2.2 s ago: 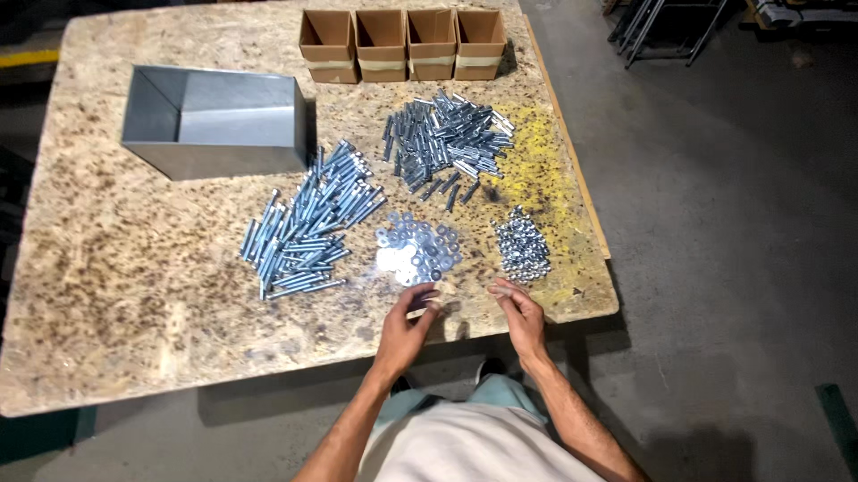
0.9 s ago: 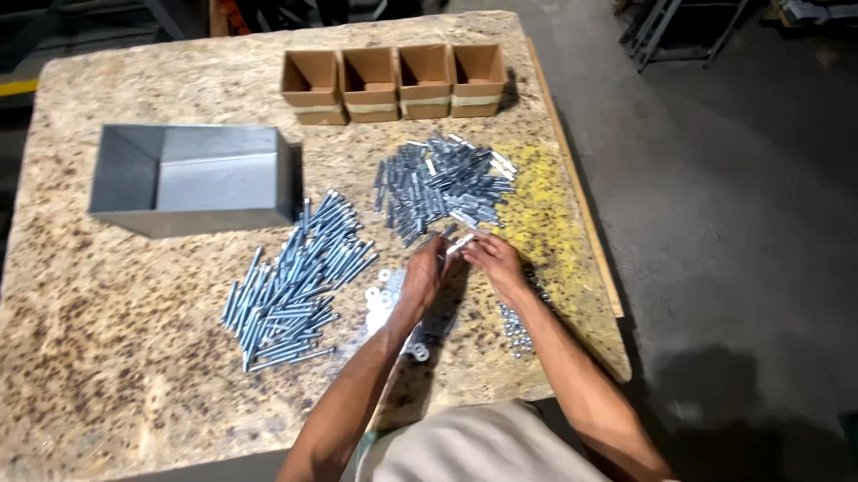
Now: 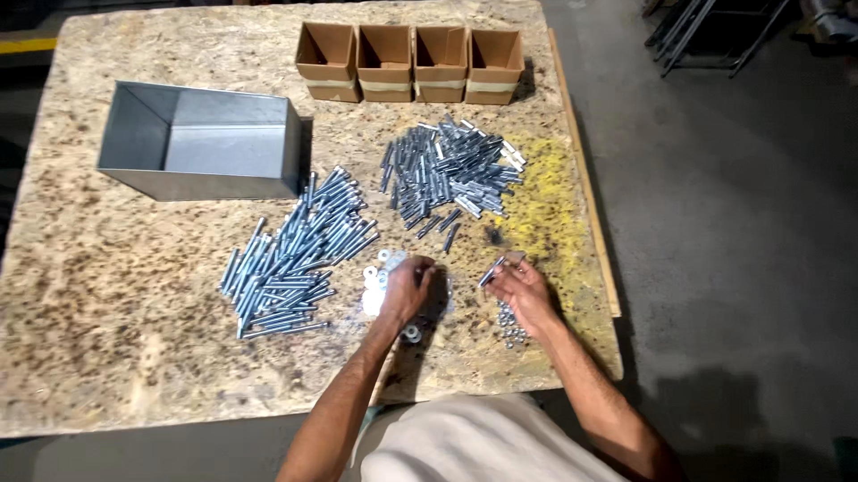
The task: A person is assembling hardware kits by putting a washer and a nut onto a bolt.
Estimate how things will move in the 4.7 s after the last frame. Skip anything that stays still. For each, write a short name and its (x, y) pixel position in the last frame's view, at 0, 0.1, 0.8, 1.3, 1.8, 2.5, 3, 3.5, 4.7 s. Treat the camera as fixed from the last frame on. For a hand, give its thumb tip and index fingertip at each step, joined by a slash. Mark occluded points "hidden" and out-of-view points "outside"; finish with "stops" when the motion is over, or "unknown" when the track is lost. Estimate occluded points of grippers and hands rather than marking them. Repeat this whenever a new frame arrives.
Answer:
metal anchor sleeve: (492, 270) (490, 265) (473, 255) (470, 250) (462, 253) (459, 251) (443, 263) (420, 269) (400, 272)
long steel bolt: hidden hidden hidden (344, 259) (385, 279) (414, 270) (416, 271) (405, 277) (391, 278)
left hand: (432, 271)/(432, 268) (405, 272)/(406, 259) (370, 238)/(375, 233) (370, 266)/(365, 255) (384, 276)/(370, 263) (407, 278)/(397, 269) (418, 274)/(411, 263) (408, 285)/(408, 274) (385, 286)/(383, 277)
right hand: (496, 269)/(500, 255) (496, 265)/(500, 251) (474, 260)/(485, 237) (470, 255)/(483, 233) (463, 256)/(477, 233) (459, 259)/(474, 235) (437, 269)/(446, 249) (419, 276)/(431, 247) (435, 264)/(435, 256)

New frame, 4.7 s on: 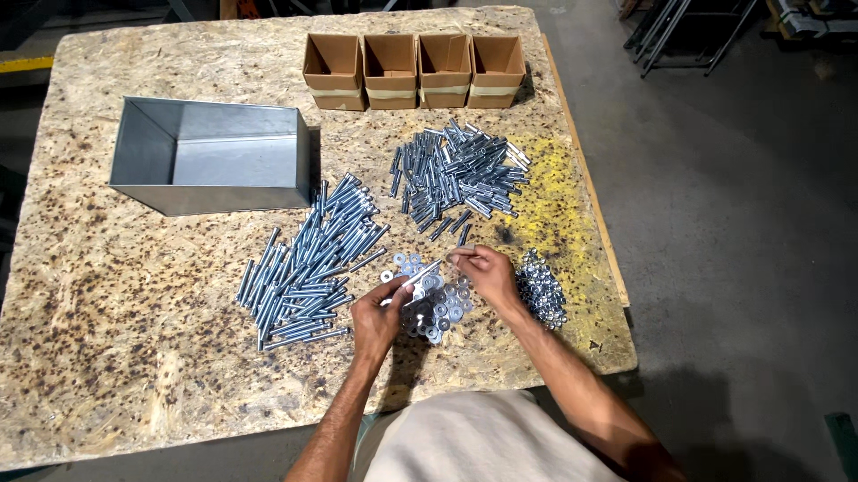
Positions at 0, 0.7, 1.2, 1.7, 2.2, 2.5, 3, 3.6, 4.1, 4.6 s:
long steel bolt: (414, 280) (419, 271) (417, 270) (417, 272) (424, 270) stops
left hand: (409, 288)/(405, 279) (416, 281)/(412, 272) (415, 281)/(410, 270) (413, 282)/(409, 270) (417, 278)/(413, 267) stops
right hand: (455, 264)/(454, 256) (448, 262)/(451, 249) (484, 245)/(489, 227) (503, 270)/(502, 262) (462, 259)/(457, 247) (463, 261)/(457, 248) (464, 251)/(463, 260) (460, 259)/(458, 247) (462, 263)/(456, 250) (456, 258)/(451, 241)

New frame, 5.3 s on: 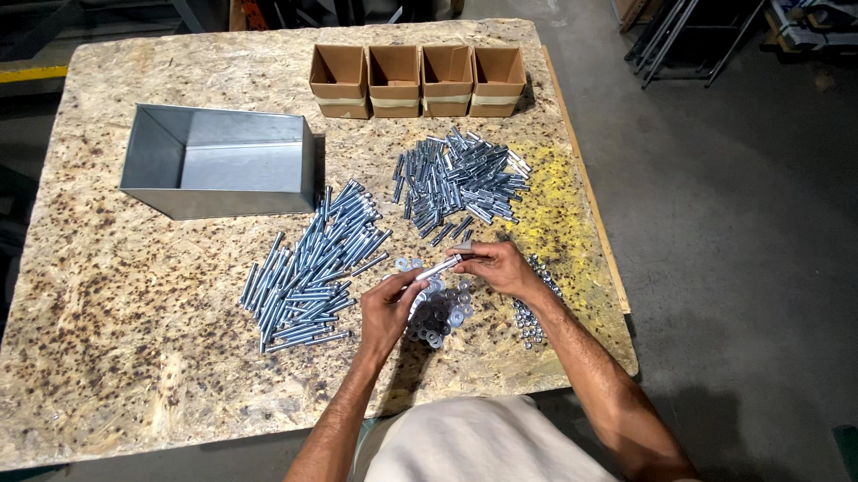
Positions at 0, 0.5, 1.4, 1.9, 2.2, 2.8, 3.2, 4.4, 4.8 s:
metal anchor sleeve: (437, 269) (439, 271) (245, 136) (262, 149) (282, 136) (285, 161) stops
long steel bolt: (432, 272) (434, 274) (242, 139) (260, 148) (280, 135) (283, 161) stops
flat steel washer: (456, 260) (455, 264) (261, 126) (275, 154) (292, 138) (300, 163) stops
small hex nut: (460, 257) (461, 261) (268, 125) (280, 157) (298, 143) (300, 157) (301, 166) stops
left hand: (425, 284)/(423, 273) (414, 275)/(420, 270) (238, 149)/(233, 141) (258, 139)/(252, 141) (279, 130)/(272, 132) (265, 144)/(264, 133) (255, 179)/(275, 177) (268, 213)/(283, 204) (274, 213)/(282, 207)
right hand: (460, 273)/(451, 254) (459, 271)/(453, 252) (465, 256)/(463, 232) (502, 268)/(500, 247) (502, 267)/(499, 248) (509, 265)/(507, 252) (492, 266)/(490, 249) (488, 276)/(484, 259) (484, 277)/(480, 261)

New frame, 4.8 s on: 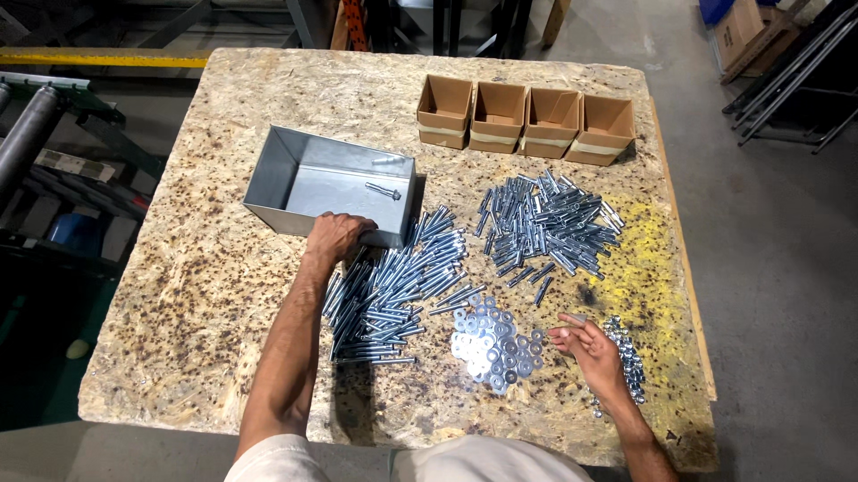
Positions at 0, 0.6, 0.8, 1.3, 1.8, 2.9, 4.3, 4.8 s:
metal anchor sleeve: hidden hidden hidden hidden hidden (533, 285) (553, 329) (554, 330)
left hand: (364, 231)/(372, 227) (448, 297)/(462, 281) (479, 336)/(490, 327) (466, 339)/(469, 327) (464, 322)/(466, 307) (523, 304)/(515, 300) (434, 317)/(441, 314) (449, 323)/(452, 318)
right hand: (564, 336)/(561, 317) (576, 339)/(572, 320) (570, 345)/(566, 325) (552, 344)/(548, 327) (566, 338)/(563, 322) (556, 337)/(555, 320) (548, 344)/(560, 315) (548, 342)/(561, 314)

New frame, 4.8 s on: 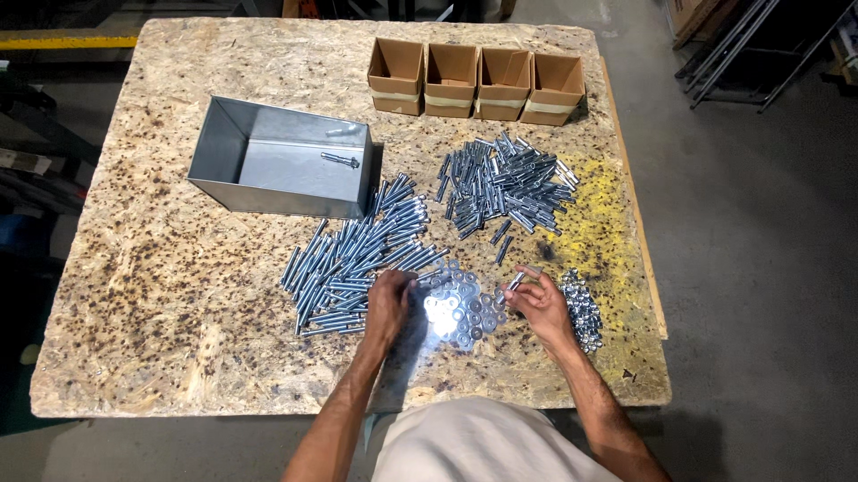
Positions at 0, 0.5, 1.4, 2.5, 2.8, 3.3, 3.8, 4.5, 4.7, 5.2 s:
metal anchor sleeve: (515, 281) (517, 272) (505, 269) (489, 280) (484, 284) (470, 287) (471, 281) (482, 281) (478, 281) (470, 284)
long steel bolt: (424, 276) (440, 312) (472, 289) (467, 291) (467, 291) (459, 290) (467, 283) (476, 282) (472, 284) (465, 286)
left hand: (415, 285)/(418, 281) (431, 284)/(434, 280) (468, 301)/(479, 281) (464, 296)/(467, 277) (470, 297)/(468, 281) (455, 294)/(460, 288) (454, 292)/(462, 272) (460, 291)/(470, 274) (466, 295)/(466, 281) (454, 294)/(456, 290)
right hand: (510, 293)/(521, 267) (512, 286)/(524, 258) (500, 279)/(515, 252) (480, 292)/(496, 266) (475, 296)/(492, 266) (476, 291)/(480, 272) (481, 286)/(488, 267) (489, 284)/(496, 265) (482, 289)/(489, 272) (476, 300)/(484, 277)

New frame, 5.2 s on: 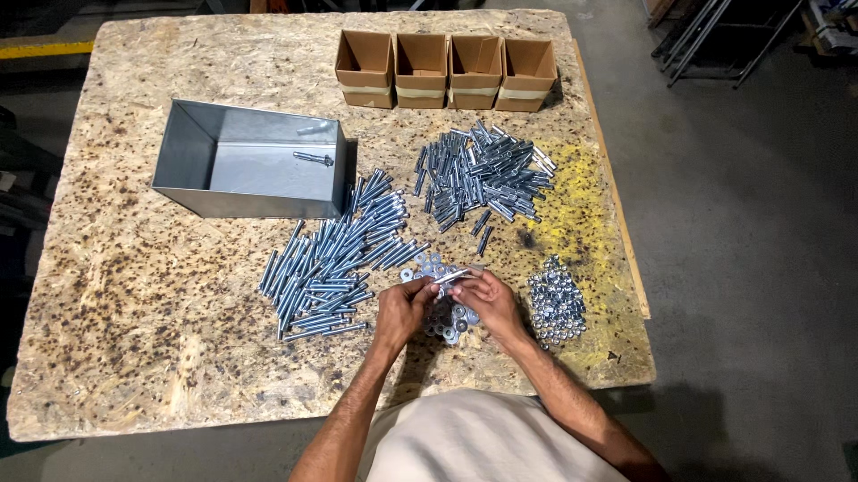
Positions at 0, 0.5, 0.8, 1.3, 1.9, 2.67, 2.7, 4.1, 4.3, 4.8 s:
flat steel washer: hidden hidden hidden (484, 284) (468, 263) (456, 265) (456, 265) (478, 262) stops
right hand: (458, 293)/(465, 269) (542, 262)/(545, 257) (527, 268)/(525, 256) (485, 289)/(486, 280) (471, 273)/(473, 265) (536, 283)/(530, 276) (536, 284)/(530, 277) (490, 267)/(488, 259) (494, 260)/(495, 267) (490, 266)/(484, 257)

